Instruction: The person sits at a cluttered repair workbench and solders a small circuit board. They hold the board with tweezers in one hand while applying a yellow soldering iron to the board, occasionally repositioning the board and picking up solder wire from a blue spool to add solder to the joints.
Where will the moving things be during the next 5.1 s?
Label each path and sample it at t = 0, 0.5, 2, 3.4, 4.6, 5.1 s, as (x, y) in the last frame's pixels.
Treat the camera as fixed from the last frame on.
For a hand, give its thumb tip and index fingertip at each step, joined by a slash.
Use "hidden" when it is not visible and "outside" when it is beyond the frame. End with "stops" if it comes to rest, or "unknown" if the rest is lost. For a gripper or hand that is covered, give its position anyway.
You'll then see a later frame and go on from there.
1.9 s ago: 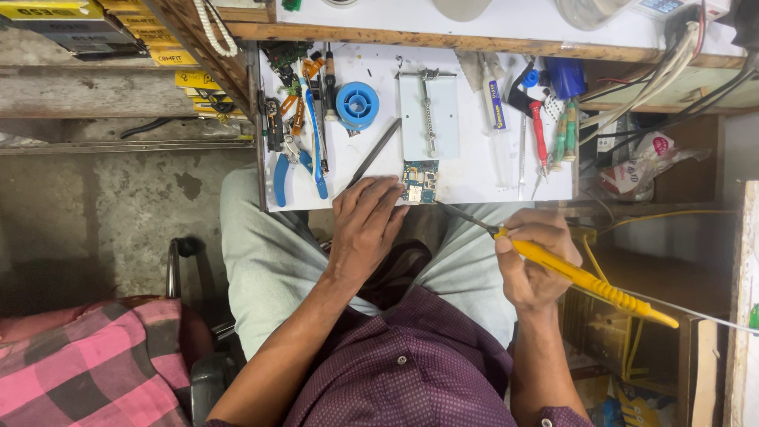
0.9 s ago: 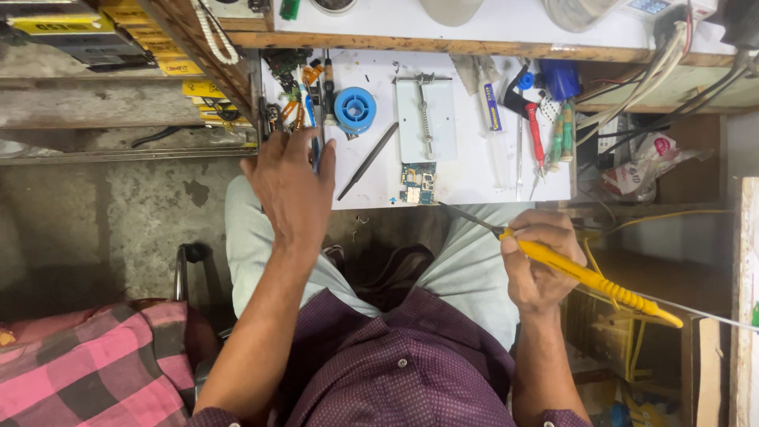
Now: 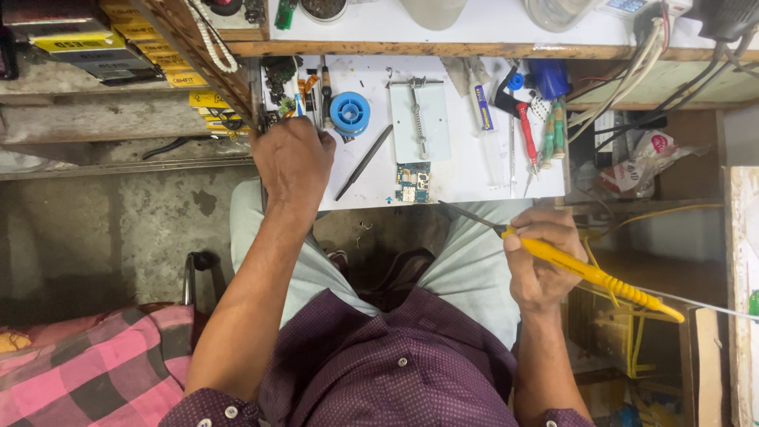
yellow soldering iron: (565, 261) (568, 261) (565, 256) (543, 255) (536, 257) (534, 258)
metal tweezers: (317, 114) (307, 118) (363, 186) (368, 189) stops
left hand: (326, 134)/(310, 141) (295, 153)/(290, 156) (379, 189)/(373, 184) (385, 192)/(380, 188) stops
right hand: (508, 235)/(524, 231) (516, 235)/(534, 232) (512, 233)/(530, 229) (490, 231)/(505, 227) (483, 232)/(497, 227) (480, 230)/(493, 228)

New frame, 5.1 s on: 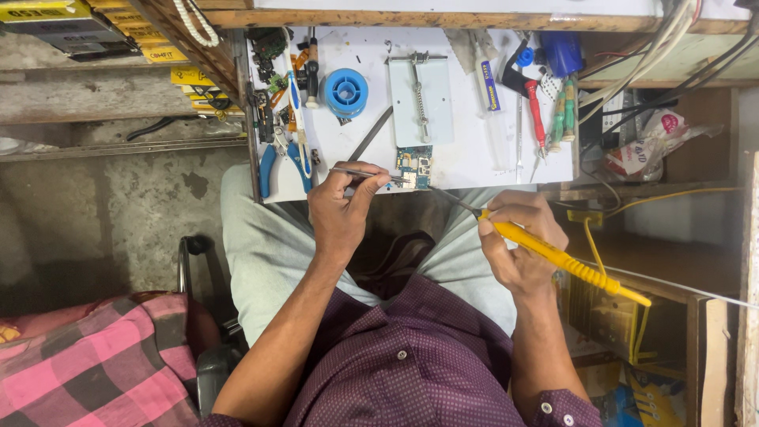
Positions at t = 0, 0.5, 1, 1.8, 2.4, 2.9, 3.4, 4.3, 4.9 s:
yellow soldering iron: (538, 246) (539, 246) (534, 245) (537, 248) (537, 245) (536, 244) (533, 243) (521, 246) (521, 247)
right hand: (483, 216)/(496, 215) (482, 216)/(497, 214) (478, 215)/(492, 211) (482, 217)/(497, 214) (481, 216)/(496, 212) (480, 214)/(494, 211) (475, 213)/(490, 210) (466, 215)/(479, 209) (467, 216)/(479, 210)

